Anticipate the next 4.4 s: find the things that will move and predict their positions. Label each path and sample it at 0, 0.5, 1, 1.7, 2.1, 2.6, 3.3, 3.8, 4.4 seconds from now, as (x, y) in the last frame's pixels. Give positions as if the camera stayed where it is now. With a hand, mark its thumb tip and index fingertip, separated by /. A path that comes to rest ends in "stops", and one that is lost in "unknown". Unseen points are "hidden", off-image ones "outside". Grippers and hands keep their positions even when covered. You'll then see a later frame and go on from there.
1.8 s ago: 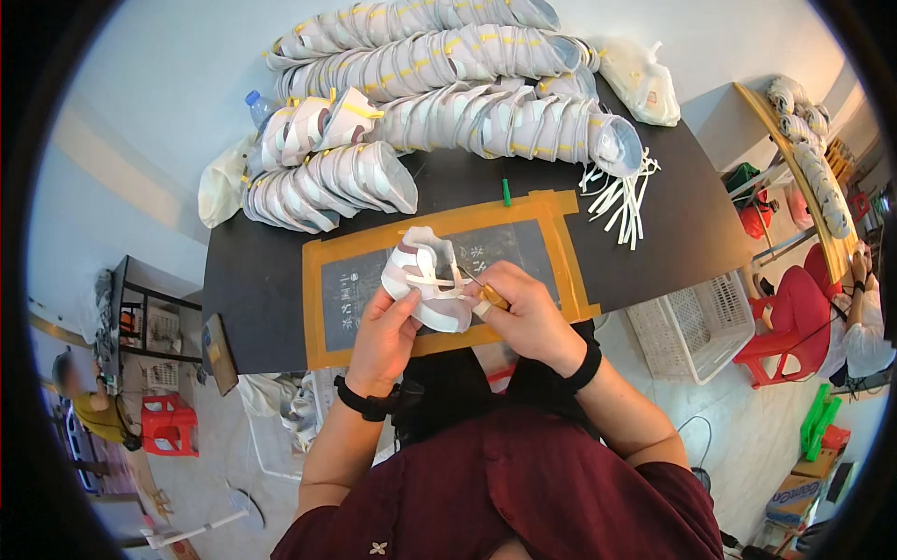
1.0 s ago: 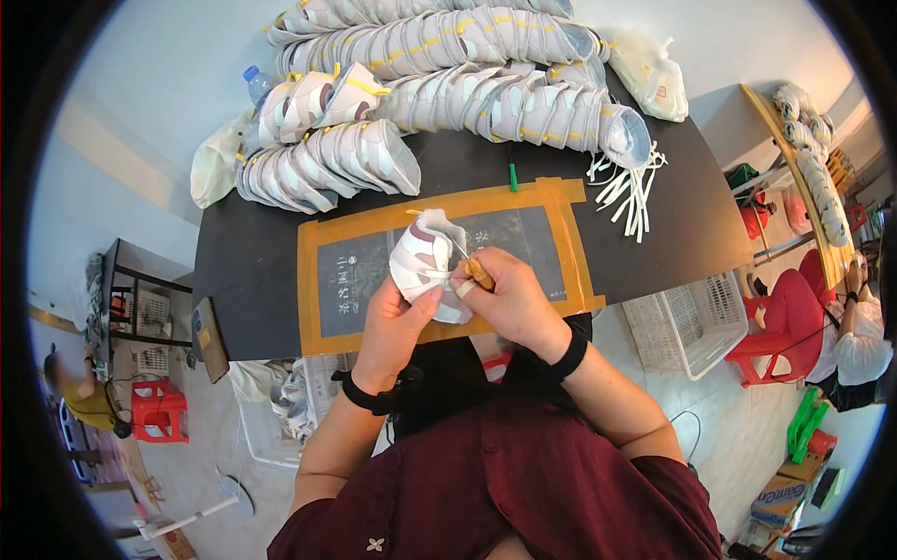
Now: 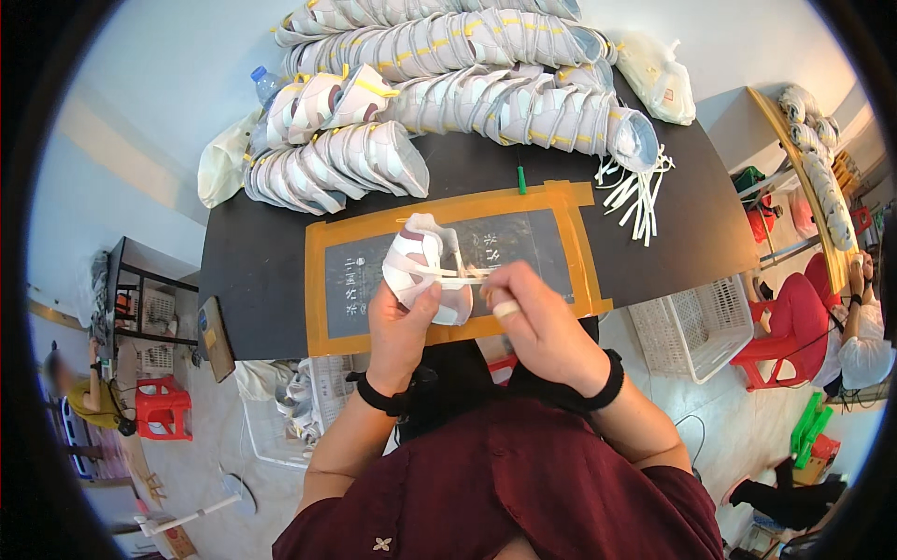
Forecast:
white and mauve shoe upper: (425, 269) (425, 265) (430, 263) (433, 264) (435, 263) (433, 254) (424, 249) (445, 275) (437, 292)
wooden-handled lacing awl: (493, 276) (476, 301) (468, 289) (463, 288) (454, 283) hidden hidden (473, 308) (539, 255)
white shoelace: (454, 277) (465, 275) (461, 275) (451, 283) hidden hidden hidden (477, 291) (442, 302)
left hand: (436, 287)/(426, 258) (438, 290)/(428, 262) (440, 290)/(434, 264) (439, 296)/(435, 282) (440, 303)/(435, 298) (437, 286)/(436, 273) (432, 277)/(430, 261) (455, 311)/(453, 288) (417, 302)/(420, 271)
right hand: (497, 296)/(491, 283) (482, 313)/(468, 298) (498, 317)/(484, 296) (473, 293)/(473, 288) (472, 303)/(463, 288) (466, 304)/(460, 292) (459, 299)/(453, 284) (467, 321)/(467, 338) (505, 285)/(510, 279)

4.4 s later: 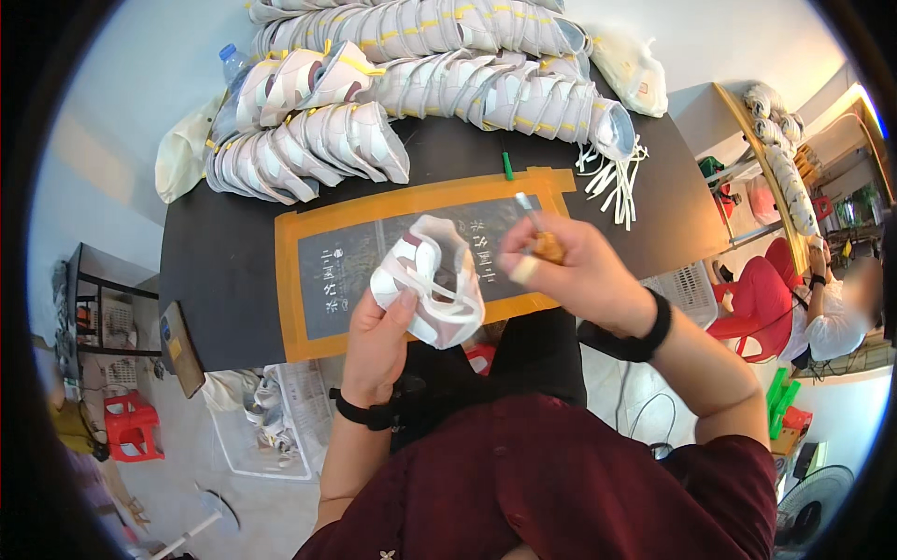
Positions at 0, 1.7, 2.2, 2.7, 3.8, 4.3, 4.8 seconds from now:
white and mauve shoe upper: (429, 281) (427, 298) (420, 314) (409, 316) (422, 303) (415, 297) (416, 258)
wooden-handled lacing awl: (542, 239) (496, 261) (467, 278) (452, 301) (480, 260) (474, 267) (476, 259)
white shoelace: (435, 291) (429, 294) (420, 315) (414, 313) (440, 293) (436, 287) (436, 253)
left hand: (409, 293)/(408, 259) (414, 304)/(411, 270) (404, 319)/(402, 285) (399, 310)/(405, 287) (410, 259)/(440, 255) (405, 257)/(431, 255) (419, 299)/(416, 283)
right hand: (509, 271)/(511, 264) (483, 280)/(465, 265) (450, 306)/(422, 292) (443, 324)/(430, 311) (459, 283)/(448, 289) (452, 294)/(448, 295) (445, 276)/(442, 270)

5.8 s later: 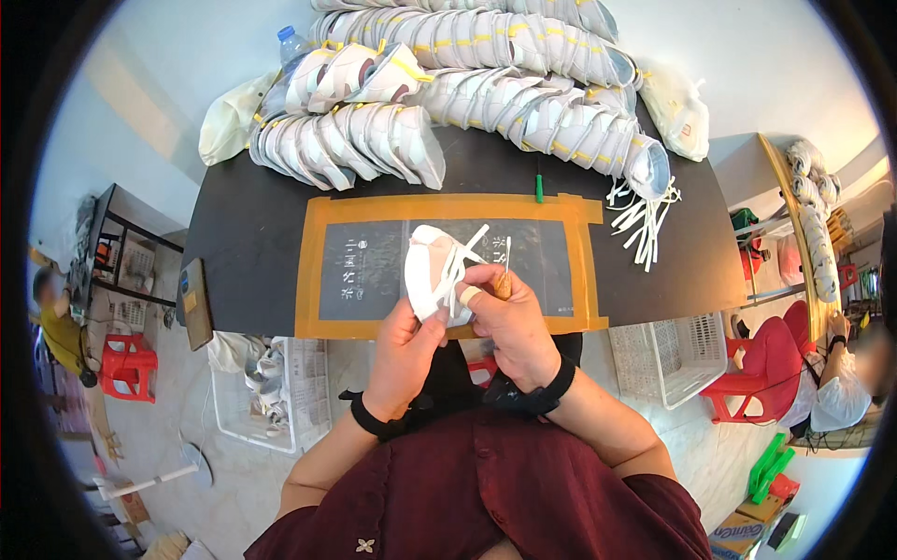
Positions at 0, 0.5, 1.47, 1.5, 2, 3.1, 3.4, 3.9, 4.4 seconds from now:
wooden-handled lacing awl: (500, 280) (501, 289) (502, 295) (503, 295) (481, 305) (472, 295) (462, 283) hidden hidden
white shoelace: (453, 273) (453, 274) (461, 276) (461, 275) (457, 257) (470, 261) (467, 256) (469, 245) (469, 244)
left hand: (442, 317)/(446, 292) (445, 306)/(445, 284) (452, 307)/(447, 286) (451, 307)/(447, 287) (445, 291)/(442, 277) (447, 292)/(442, 280) (442, 286)/(443, 278) (438, 286)/(442, 270) (437, 279)/(438, 267)
right hand: (463, 292)/(463, 284) (470, 293)/(470, 286) (476, 297)/(479, 298) (478, 297)/(479, 300) (485, 314)/(481, 299) (499, 327)/(489, 304) (482, 300)/(466, 285) (476, 298)/(465, 288) (475, 302)/(458, 292)

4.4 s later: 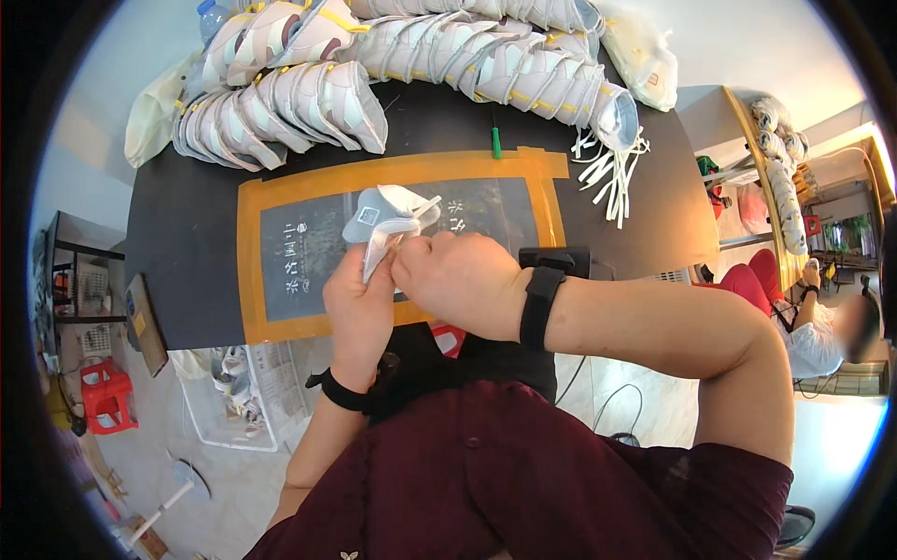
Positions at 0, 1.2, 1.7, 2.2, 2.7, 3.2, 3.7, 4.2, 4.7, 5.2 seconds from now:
white and mauve shoe upper: (388, 227) (416, 263) (411, 250) (407, 253) (424, 287) (429, 269) (425, 256) (442, 299) (440, 247) (402, 222)
wooden-handled lacing awl: hidden (462, 277) (461, 274) (480, 266) (510, 325) (469, 294) (461, 286) (558, 239) (519, 226) (518, 255)
white shoelace: (423, 211) (433, 238) (431, 230) (419, 235) (415, 263) (448, 250) (452, 274) (457, 298) (477, 240) (407, 230)
left hand: (391, 255)/(391, 241) (423, 279)/(420, 253) (408, 258)/(404, 242) (388, 260)/(400, 247) (374, 293)/(406, 267) (423, 279)/(424, 255) unknown
right hand: (436, 277)/(417, 266) (454, 291)/(440, 262) (456, 292)/(452, 271) (461, 281)/(457, 276) (484, 342)/(478, 325) (459, 308)/(453, 287) (459, 297)/(456, 275) (521, 246)/(516, 220) (514, 207)/(468, 190) (490, 253)/(481, 245)

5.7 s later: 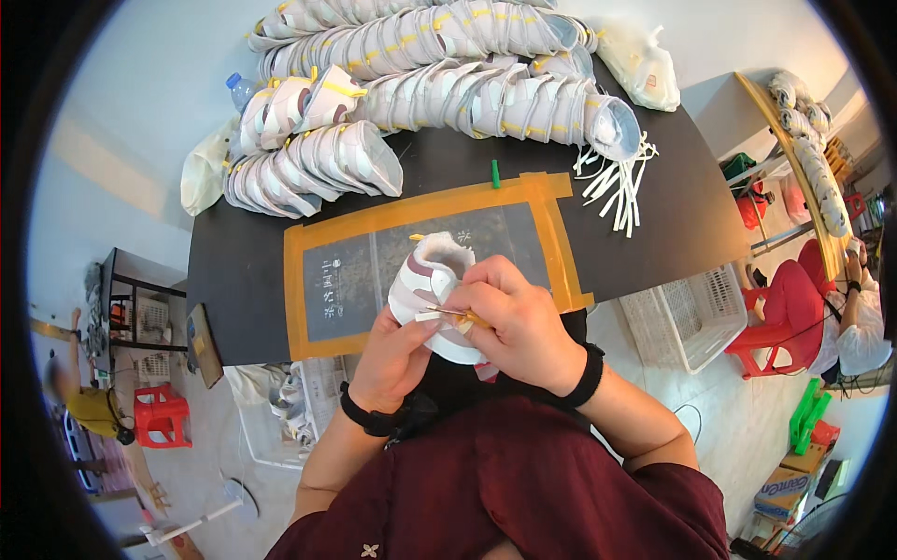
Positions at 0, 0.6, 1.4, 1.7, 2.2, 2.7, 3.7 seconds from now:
white and mauve shoe upper: (433, 294) (435, 308) (413, 292) (413, 291) (410, 292) (387, 275) (393, 273)
wooden-handled lacing awl: (472, 318) (495, 297) (467, 294) (469, 295) (466, 299) (444, 309) (448, 304)
white shoelace: (433, 314) (447, 299) (429, 300) (431, 301) (435, 301) (418, 281) (421, 282)
left hand: (430, 320)/(431, 276) (427, 310)/(431, 280) (411, 303)/(410, 275) (419, 306)/(415, 276) (430, 310)/(423, 285) (404, 289)/(399, 270) (406, 289)/(402, 268)
right hand: (465, 325)/(455, 304) (464, 311)/(461, 299) (442, 307)/(448, 301) (442, 308)/(448, 299) (441, 306)/(449, 297) (448, 322)/(444, 317) (458, 320)/(443, 293)

